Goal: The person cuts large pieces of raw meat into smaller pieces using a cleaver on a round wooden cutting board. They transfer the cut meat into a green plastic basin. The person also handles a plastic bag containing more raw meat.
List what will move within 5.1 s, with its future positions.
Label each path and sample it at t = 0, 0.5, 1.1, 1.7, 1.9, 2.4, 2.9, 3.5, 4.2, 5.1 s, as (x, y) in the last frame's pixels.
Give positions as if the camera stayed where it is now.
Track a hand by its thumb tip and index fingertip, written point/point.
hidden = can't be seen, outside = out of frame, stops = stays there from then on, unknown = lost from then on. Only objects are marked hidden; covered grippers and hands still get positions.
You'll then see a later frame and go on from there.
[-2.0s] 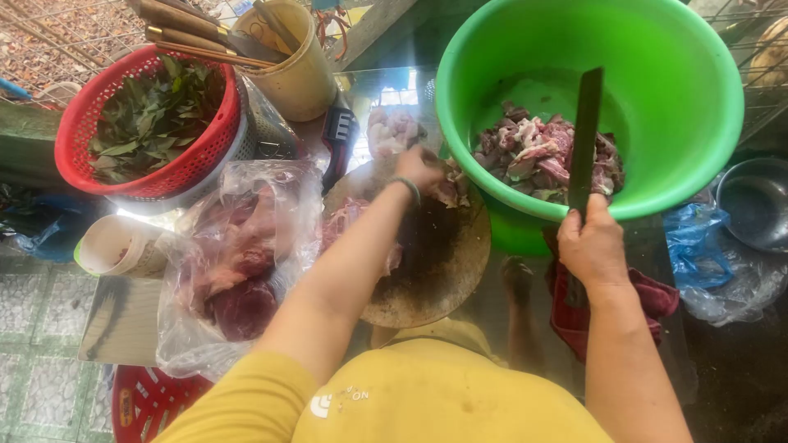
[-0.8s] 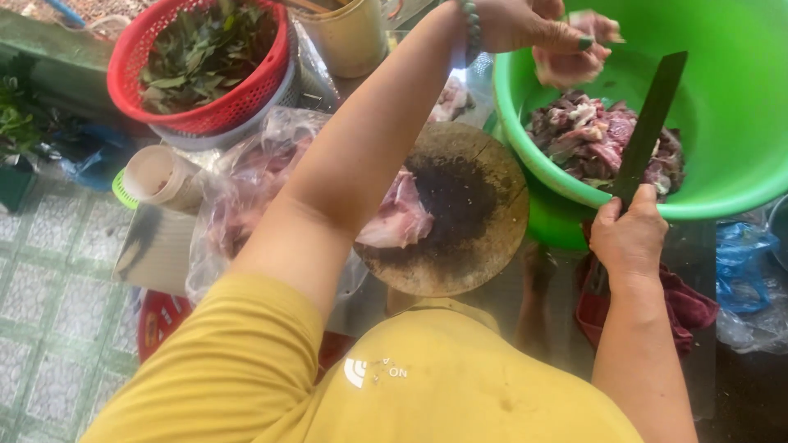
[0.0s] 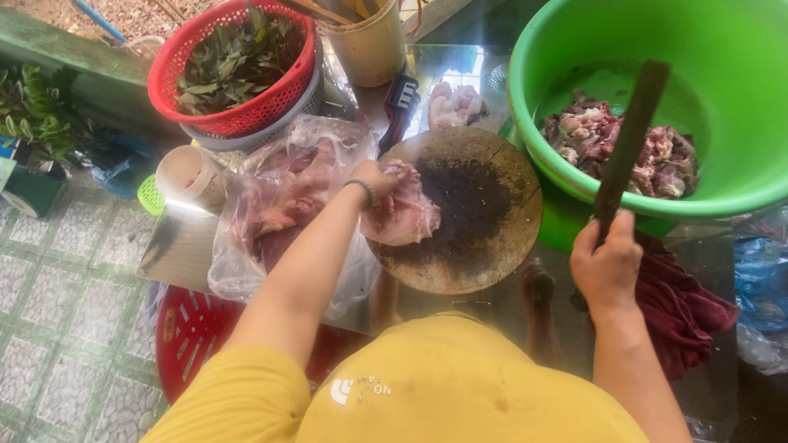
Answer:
dark steel cleaver: (629, 148) (530, 162) (438, 228) (429, 247) (434, 252) (445, 257) (416, 217) (428, 211) hidden (428, 229)
large chunk of raw meat: (401, 207) (455, 169) (450, 223) (449, 228) (452, 228) (452, 225) (448, 207) (457, 197) (457, 191) (451, 212)
dark red strip of meat: hidden hidden hidden hidden hidden hidden hidden (438, 277) (418, 232) (415, 231)
left hand: (395, 176)/(388, 179) (424, 174)/(429, 168) (415, 223)/(426, 227) (406, 225)/(409, 238) (405, 224)/(395, 218) (423, 241)/(404, 218) (415, 229)/(396, 208) (436, 297)/(441, 281) (409, 227)/(410, 233) (419, 229)/(410, 224)
right hand: (592, 221)/(606, 217) (518, 239)/(519, 233) (473, 286)/(471, 269) (466, 292)/(468, 285) (463, 300)/(467, 287) (477, 308)/(482, 286) (444, 248)/(445, 242) (460, 236)/(459, 231) (499, 186)/(509, 169) (458, 272)/(460, 265)

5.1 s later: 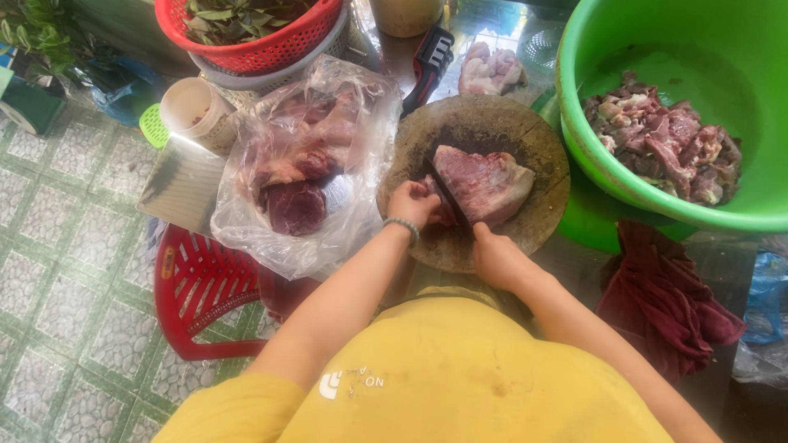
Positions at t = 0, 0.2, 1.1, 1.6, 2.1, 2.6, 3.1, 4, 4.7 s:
dark steel cleaver: (451, 201) (457, 206) (448, 177) (460, 229) (446, 199) (421, 166) (446, 223) (454, 240) (448, 232)
dark red strip of meat: (433, 201) (437, 202) (437, 202) (438, 202) (435, 209) (429, 206) (418, 217) (430, 219) (418, 217)
left hand: (438, 198)/(428, 192) (434, 191)/(423, 194) (440, 196)/(427, 196) (431, 196)/(425, 200) (432, 197)/(422, 200) (431, 215)/(428, 216) (408, 199)/(415, 215) (418, 214)/(410, 214) (407, 212)/(406, 214)
right hand: (478, 249)/(480, 242) (484, 258)/(488, 249) (460, 226)/(462, 227) (489, 289)/(494, 277) (473, 253)/(471, 236) (445, 218)/(447, 201) (476, 272)/(475, 259) (499, 286)/(492, 268) (485, 288)/(485, 272)

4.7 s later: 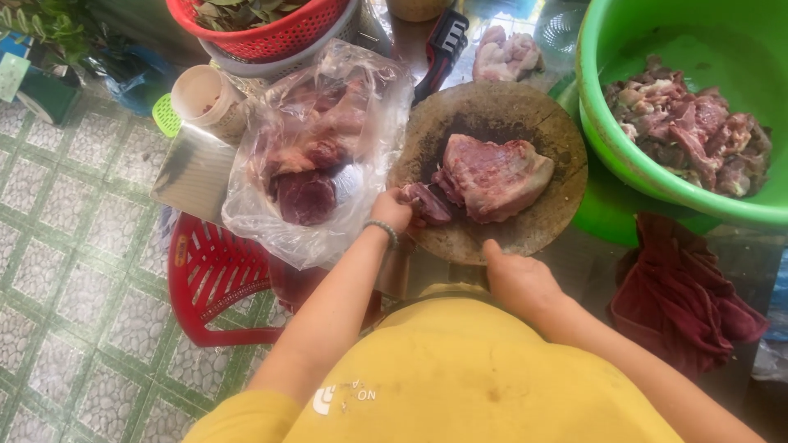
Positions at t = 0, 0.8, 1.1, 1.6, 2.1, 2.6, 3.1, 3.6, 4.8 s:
dark steel cleaver: (458, 219) (454, 221) (424, 190) (484, 236) (468, 213) (460, 209) (450, 206) (426, 177) (505, 239)
dark red strip of meat: (427, 204) (434, 200) (437, 193) (445, 201) (446, 207) (427, 198) (423, 200) (419, 200) (440, 196)
left hand: (417, 199)/(415, 202) (423, 206)/(418, 194) (426, 201)/(417, 198) (440, 203)/(422, 195) (457, 230)/(452, 195) (419, 198)/(416, 194) (419, 204)/(417, 199) (415, 203)/(414, 201) (420, 184)/(413, 186)
right hand: (495, 275)/(495, 259) (505, 270)/(499, 255) (467, 229)/(465, 217) (515, 286)/(520, 276) (486, 244)/(491, 243) (486, 249)/(483, 256) (474, 246)/(468, 253) (444, 219)/(450, 226) (542, 295)/(550, 293)

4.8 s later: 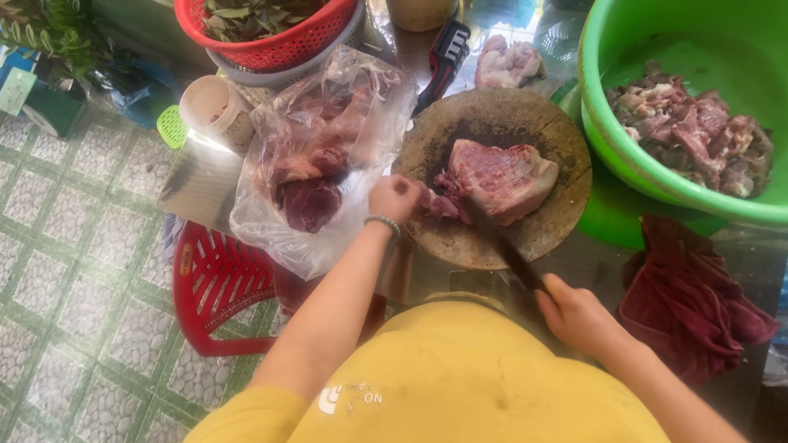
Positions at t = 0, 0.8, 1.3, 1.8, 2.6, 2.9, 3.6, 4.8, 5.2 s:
dark steel cleaver: (502, 244) (614, 222) (673, 238) (552, 241) (555, 239) (544, 228) (504, 201) (470, 146) (540, 188)
large chunk of raw meat: (501, 180) (501, 180) (501, 180) (499, 193) (499, 160) (439, 181) (456, 179) (450, 182) (462, 186)
dark red strip of meat: (438, 202) (456, 199) (648, 73) hidden hidden hidden hidden hidden hidden
left hand: (419, 190)/(412, 192) (470, 180)/(468, 177) (676, 48)/(670, 27) (486, 183)/(467, 170) (470, 111)/(456, 96) (463, 186)/(457, 158) (474, 200)/(468, 173) (482, 217)/(480, 197) (483, 208)/(481, 191)
right hand: (540, 299)/(548, 297) (591, 288)/(593, 298) (623, 302)/(621, 312) (559, 300)/(563, 301) (557, 300)/(553, 306) (554, 289)/(554, 294) (528, 250)/(529, 228) (504, 201)/(504, 188) (535, 242)/(541, 234)

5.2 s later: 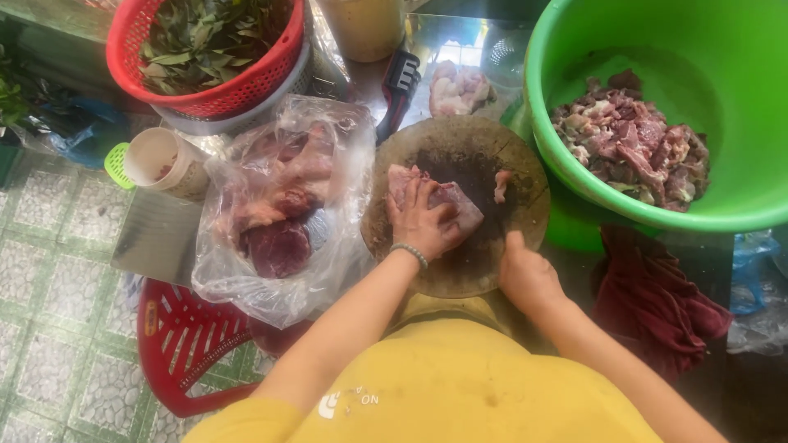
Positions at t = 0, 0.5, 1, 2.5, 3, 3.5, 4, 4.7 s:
dark steel cleaver: (507, 207) (536, 230) (538, 217) (525, 243) (472, 216) (430, 166) (511, 198) (433, 170)
large chunk of raw meat: (433, 207) (424, 202) (433, 213) (425, 219) (419, 204) (412, 200) (423, 204) (412, 199)
small pink meat scrap: (501, 185) (501, 185) (496, 151) (580, 147) stops
left hand: (456, 231)/(452, 215) (474, 217)/(467, 192) (491, 144)/(496, 151) (456, 186)/(451, 185) (455, 228)/(448, 195) (455, 224)/(446, 199) (454, 225)/(448, 201) (451, 222)/(444, 196)
right hand: (509, 259)/(513, 251) (536, 279)/(543, 275) (532, 276)/(543, 266) (528, 278)/(537, 266) (517, 280)/(508, 252) (466, 218)/(464, 204) (521, 252)/(527, 249) (472, 220)/(468, 208)

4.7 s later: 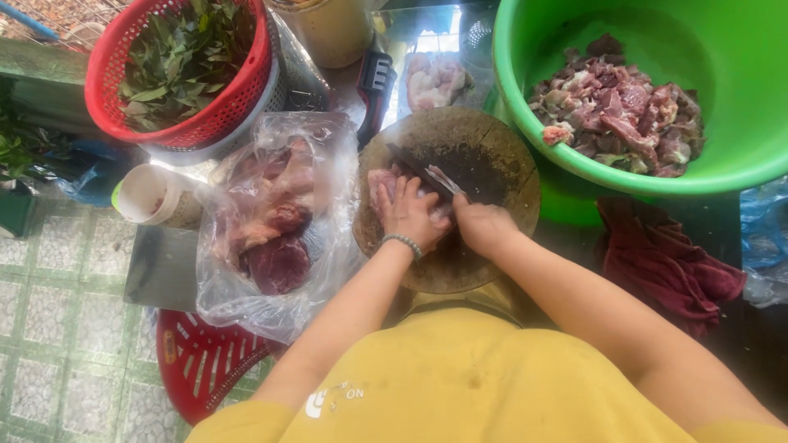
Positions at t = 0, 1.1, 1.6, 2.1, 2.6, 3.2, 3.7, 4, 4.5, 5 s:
dark steel cleaver: (424, 174) (512, 246) (508, 236) (463, 222) (435, 169) (449, 175) (456, 187) (468, 192) (460, 207) (466, 214)
large chunk of raw meat: (409, 204) (425, 223) (425, 206) (428, 204) (426, 201) (424, 202) (427, 207) stops
left hand: (447, 224)/(437, 199) (420, 233)/(418, 202) (400, 219)/(388, 206) (450, 226)/(436, 190) (456, 221)/(442, 182) (455, 227)/(442, 194) (453, 227)/(444, 198) (451, 219)/(440, 191) (453, 214)/(440, 180) (449, 225)/(444, 192)
right hand: (468, 219)/(464, 207) (534, 299)/(529, 300) (530, 290)/(534, 286) (501, 291)/(495, 258) (472, 233)/(468, 212) (482, 241)/(481, 218) (486, 247)/(484, 219) (497, 258)/(498, 232) (492, 278)/(489, 256) (493, 281)/(494, 254)

